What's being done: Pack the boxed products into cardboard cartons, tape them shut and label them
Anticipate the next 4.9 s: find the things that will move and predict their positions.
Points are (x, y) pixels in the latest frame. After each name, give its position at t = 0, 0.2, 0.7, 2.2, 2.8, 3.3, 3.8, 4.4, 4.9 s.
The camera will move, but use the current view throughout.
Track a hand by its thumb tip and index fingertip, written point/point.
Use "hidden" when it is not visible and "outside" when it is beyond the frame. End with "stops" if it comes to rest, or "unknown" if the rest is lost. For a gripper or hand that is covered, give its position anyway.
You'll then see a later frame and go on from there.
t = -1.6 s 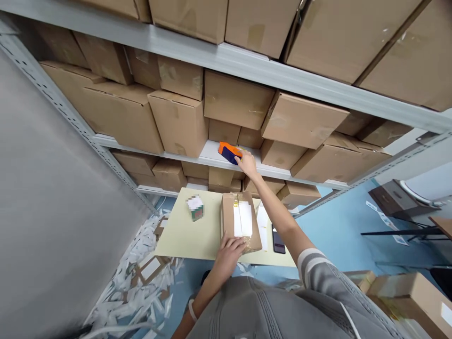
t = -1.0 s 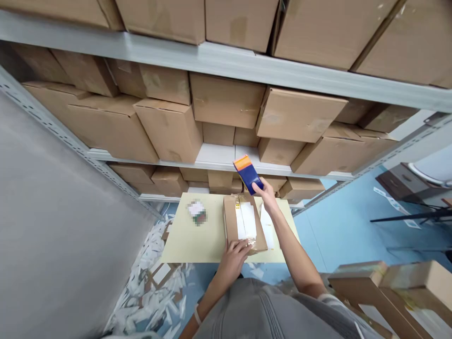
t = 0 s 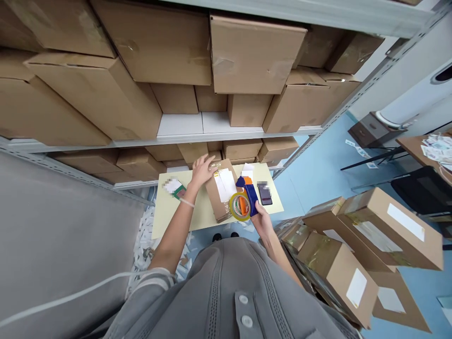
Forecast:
small brown cardboard carton with white labels: (222, 190) (221, 189) (227, 198) (222, 201) (222, 201) (222, 201) (222, 201) (225, 201) (227, 197)
orange and blue tape dispenser: (244, 200) (242, 197) (250, 180) (240, 204) (260, 189) (254, 191) (254, 193) (255, 194) (273, 192)
left hand: (216, 169)/(215, 159) (217, 170)/(215, 162) (207, 195)/(193, 190) (222, 201)/(218, 203) (176, 196)/(172, 201) (192, 197)/(188, 203) (200, 200)/(199, 203) (221, 189)/(216, 177) (224, 191)/(224, 180)
right hand: (256, 201)/(249, 199) (254, 198)/(248, 197) (261, 176)/(258, 177) (247, 192)/(261, 200) (265, 179)/(274, 187) (253, 180)/(264, 189) (253, 182)/(264, 192) (254, 183)/(262, 193) (275, 183)/(286, 191)

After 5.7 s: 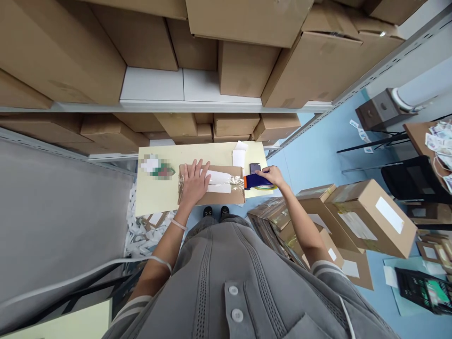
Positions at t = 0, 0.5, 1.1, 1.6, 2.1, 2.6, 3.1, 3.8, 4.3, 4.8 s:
small brown cardboard carton with white labels: (213, 185) (213, 185) (215, 185) (216, 185) (212, 186) (212, 183) (215, 182) (211, 182) (209, 176) (212, 192)
orange and blue tape dispenser: (258, 181) (264, 180) (190, 81) (171, 81) (180, 84) stops
left hand: (210, 177)/(210, 163) (209, 177)/(209, 163) (208, 177)/(208, 164) (206, 176)/(208, 164) (191, 176)/(181, 163) (191, 178)/(184, 169) (189, 178)/(182, 168) (182, 181)/(181, 180) (150, 187)/(169, 184) (167, 204)/(178, 209)
right hand: (255, 171)/(263, 179) (267, 168)/(272, 180) (191, 88)/(198, 86) (170, 85)/(174, 72) (237, 176)/(247, 170) (237, 178)/(240, 180) (238, 178)/(240, 181) (236, 180)/(238, 185) (250, 179)/(239, 181) unknown

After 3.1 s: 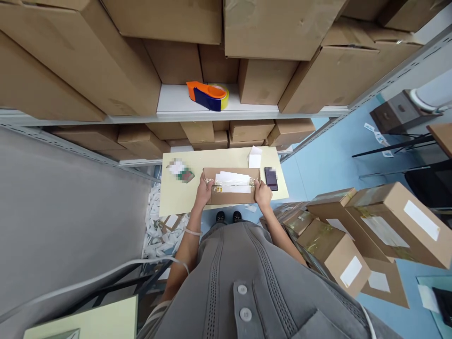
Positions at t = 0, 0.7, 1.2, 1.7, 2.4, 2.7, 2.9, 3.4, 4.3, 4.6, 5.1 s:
small brown cardboard carton with white labels: (232, 186) (227, 184) (227, 179) (228, 195) (224, 174) (229, 188) (226, 192) (223, 186) (226, 187) (222, 188) (222, 188)
left hand: (211, 181)/(204, 171) (206, 183)/(203, 182) (182, 186)/(195, 185) (192, 204)/(201, 210) (189, 192)/(195, 189) (191, 189)/(197, 184) (189, 186)/(199, 185) (182, 187)/(197, 184) (181, 245)/(164, 246) (208, 299)/(197, 303) outside
right hand: (257, 181)/(258, 183) (255, 182)/(256, 187) (271, 180)/(258, 183) unknown

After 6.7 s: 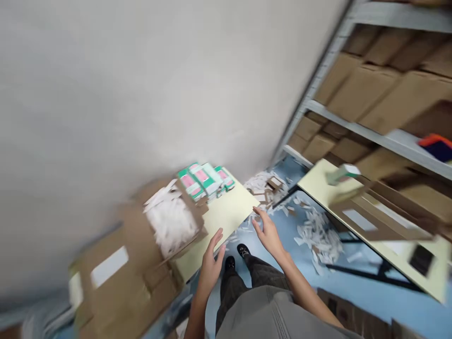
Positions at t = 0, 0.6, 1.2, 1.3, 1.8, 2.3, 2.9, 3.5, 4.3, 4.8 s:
small brown cardboard carton with white labels: (380, 213) (380, 213) (373, 207) (369, 207) (363, 210) (269, 196) (247, 201) (245, 204) (243, 205) (239, 206)
handful of white packing strips: hidden hidden hidden hidden hidden hidden hidden (174, 198) (225, 192) (241, 212)
left hand: (223, 245)/(222, 230) (343, 228)/(337, 214) (374, 192)/(368, 189) (366, 195)/(361, 190) (353, 207)/(350, 190) (261, 209)/(250, 193) (195, 203)/(192, 194) (176, 202)/(173, 196) (229, 194)/(224, 189) (208, 201)/(195, 190)
right hand: (254, 221)/(252, 209) (409, 267)/(412, 260) (444, 234)/(434, 231) (442, 235)/(430, 232) (415, 230)/(408, 226) (306, 197)/(301, 193) (274, 199)/(273, 196) (273, 205)/(272, 202) stops

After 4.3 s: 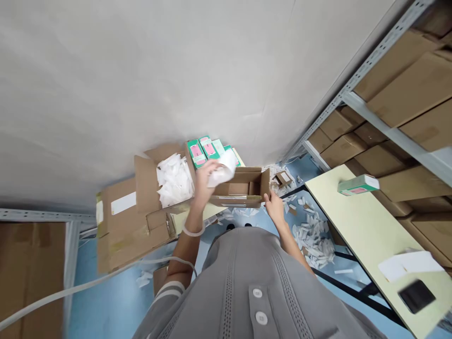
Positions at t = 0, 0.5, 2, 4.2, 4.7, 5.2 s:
handful of white packing strips: (223, 169) (234, 191) hidden hidden hidden hidden
handful of white packing strips: hidden hidden hidden (233, 163) (239, 175) hidden
left hand: (225, 170)/(222, 164) (205, 171)/(196, 159) (231, 178)/(230, 172) (223, 173)/(229, 170) (229, 183)/(234, 183) (229, 190)/(228, 178)

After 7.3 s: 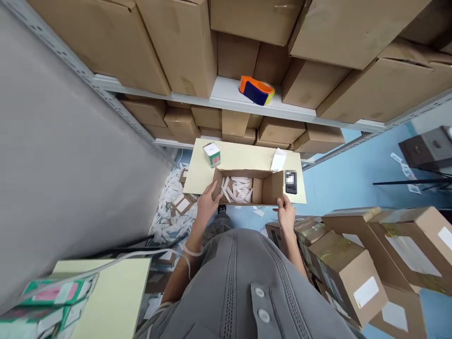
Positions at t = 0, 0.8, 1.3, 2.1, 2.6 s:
small brown cardboard carton with white labels: (248, 186) (249, 168) (249, 165) (252, 171) (252, 172)
left hand: (222, 194)/(217, 181) (229, 175)/(223, 161) (229, 171)/(224, 160) (218, 157)/(218, 148) (217, 156)/(216, 150)
right hand: (279, 200)/(279, 193) (275, 176)/(274, 171) (275, 172)/(273, 168) (281, 178)/(277, 178) (281, 179)/(277, 180)

